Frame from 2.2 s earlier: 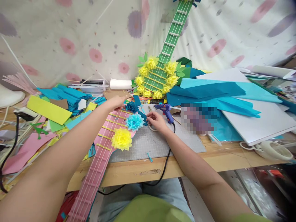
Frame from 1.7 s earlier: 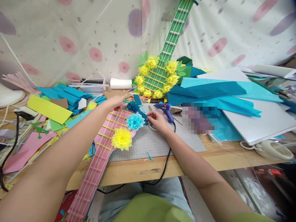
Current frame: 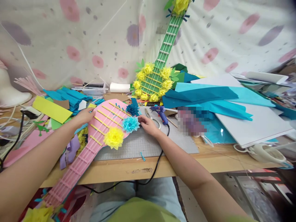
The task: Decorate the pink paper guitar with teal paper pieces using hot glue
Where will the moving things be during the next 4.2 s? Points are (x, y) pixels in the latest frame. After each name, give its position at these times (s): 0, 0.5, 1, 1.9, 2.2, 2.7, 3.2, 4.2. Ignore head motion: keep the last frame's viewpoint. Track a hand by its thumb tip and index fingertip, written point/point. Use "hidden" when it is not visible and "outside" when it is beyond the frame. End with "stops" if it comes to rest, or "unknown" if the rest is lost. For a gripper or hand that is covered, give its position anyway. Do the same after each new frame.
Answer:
pink paper guitar with flowers: (98, 133) (94, 119) (93, 115) (89, 118) stops
left hand: (97, 113)/(97, 111) (102, 102)/(105, 100) (106, 100)/(107, 98) (130, 117)/(128, 115) (130, 111)/(128, 113) (124, 102)/(122, 104) (130, 115)/(124, 118) (126, 113)/(122, 118)
right hand: (142, 124)/(135, 120) (139, 131)/(134, 129) (146, 123)/(147, 119) (148, 123)/(152, 118) (148, 123)/(152, 118) (149, 124)/(154, 119) stops

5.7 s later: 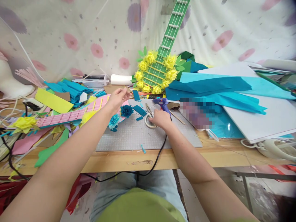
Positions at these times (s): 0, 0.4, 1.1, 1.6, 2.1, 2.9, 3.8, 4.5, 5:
left hand: (128, 88)/(127, 94) (98, 75)/(98, 87) (42, 73)/(50, 84) (70, 98)/(73, 100) (113, 123)/(112, 119) (92, 114)/(84, 118) (82, 104)/(81, 108) (112, 123)/(112, 123) (109, 100)/(104, 107)

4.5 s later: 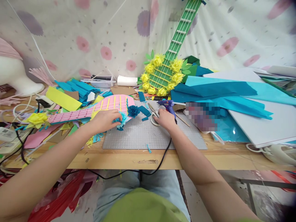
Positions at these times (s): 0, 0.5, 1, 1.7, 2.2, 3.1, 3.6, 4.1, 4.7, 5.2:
pink paper guitar with flowers: (97, 109) (97, 109) (97, 109) (97, 109) (97, 109) (97, 109) (97, 109) (97, 109) (97, 108) (101, 102)
left hand: (120, 122)/(119, 122) (118, 99)/(113, 105) (127, 105)/(124, 110) (120, 98)/(117, 102) (92, 86)/(92, 91) (89, 92)/(94, 101) unknown
right hand: (154, 116)/(159, 113) (155, 116)/(159, 113) (154, 117)/(159, 113) (155, 117)/(159, 113) (148, 111)/(146, 110) (136, 109)/(134, 105) (144, 108)/(142, 105) (145, 111)/(143, 108) (146, 111)/(144, 107) (145, 112)/(142, 111)

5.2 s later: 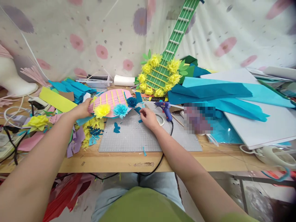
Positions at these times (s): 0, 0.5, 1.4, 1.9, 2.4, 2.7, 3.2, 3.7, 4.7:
pink paper guitar with flowers: (97, 104) (96, 107) (96, 107) (96, 107) (96, 107) (102, 103) (98, 109) (92, 117) (91, 117)
small teal paper leaf: (116, 125) (115, 125) (116, 126) (112, 125) (106, 113) (107, 100) (110, 100) (121, 111) (121, 113)
small teal paper leaf: (117, 130) (117, 130) hidden hidden hidden hidden hidden hidden (117, 116)
left hand: (93, 114)/(92, 98) (118, 127)/(117, 124) (117, 126)/(118, 126) (110, 123)/(111, 123) (102, 112)/(102, 111) (105, 98)/(104, 98) (109, 98)/(108, 98) (125, 110)/(122, 109) (124, 112)/(121, 114)
right hand: (142, 114)/(139, 113) (142, 116)/(139, 115) (145, 113)/(142, 112) (144, 113)/(142, 112) (143, 112)/(142, 108) (134, 113)/(141, 102) (130, 112)/(137, 105) (136, 125)/(138, 114) (159, 107)/(164, 105)

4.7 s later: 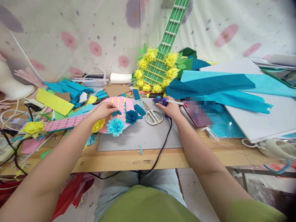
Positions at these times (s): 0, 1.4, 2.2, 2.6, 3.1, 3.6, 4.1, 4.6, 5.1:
purple hot glue gun: (163, 102) (163, 102) (163, 102) (163, 102) (163, 103) (158, 105) (148, 110) (163, 100) (161, 94)
small teal paper leaf: (118, 112) (118, 110) (116, 109) (116, 107) (115, 106) (117, 103) (119, 104) (119, 104) (122, 103)
left hand: (121, 110)/(118, 112) (116, 112)/(117, 111) (116, 113)/(116, 112) (117, 110)/(115, 110) (117, 108)/(113, 107) (119, 103)/(115, 105) (120, 101)/(118, 105) (122, 108)/(120, 99) (123, 105)/(121, 104)
right hand: (157, 104)/(162, 101) (159, 106)/(163, 107) (159, 106)/(163, 107) (159, 106)/(163, 107) (161, 110)/(168, 105) (154, 112)/(164, 115) (152, 118)/(153, 108) (163, 104)/(161, 102) (154, 101)/(153, 100)

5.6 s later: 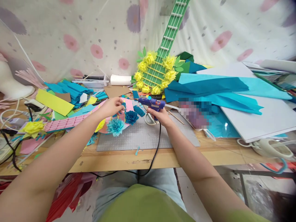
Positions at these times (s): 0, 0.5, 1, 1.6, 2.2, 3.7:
purple hot glue gun: (154, 104) (146, 108) (146, 108) (147, 108) (146, 109) (158, 106)
small teal paper leaf: (124, 105) (126, 106) (126, 106) (127, 107) (127, 106) (116, 111)
left hand: (124, 108)/(124, 105) (125, 107)/(124, 109) (126, 107)/(125, 109) (126, 109)/(125, 110) (129, 108)/(125, 109) (117, 111)/(114, 110)
right hand: (147, 108)/(149, 111) (140, 113)/(142, 114) (140, 113)/(143, 115) (141, 112)/(142, 111) (140, 113)/(143, 115) (128, 123)/(118, 113)

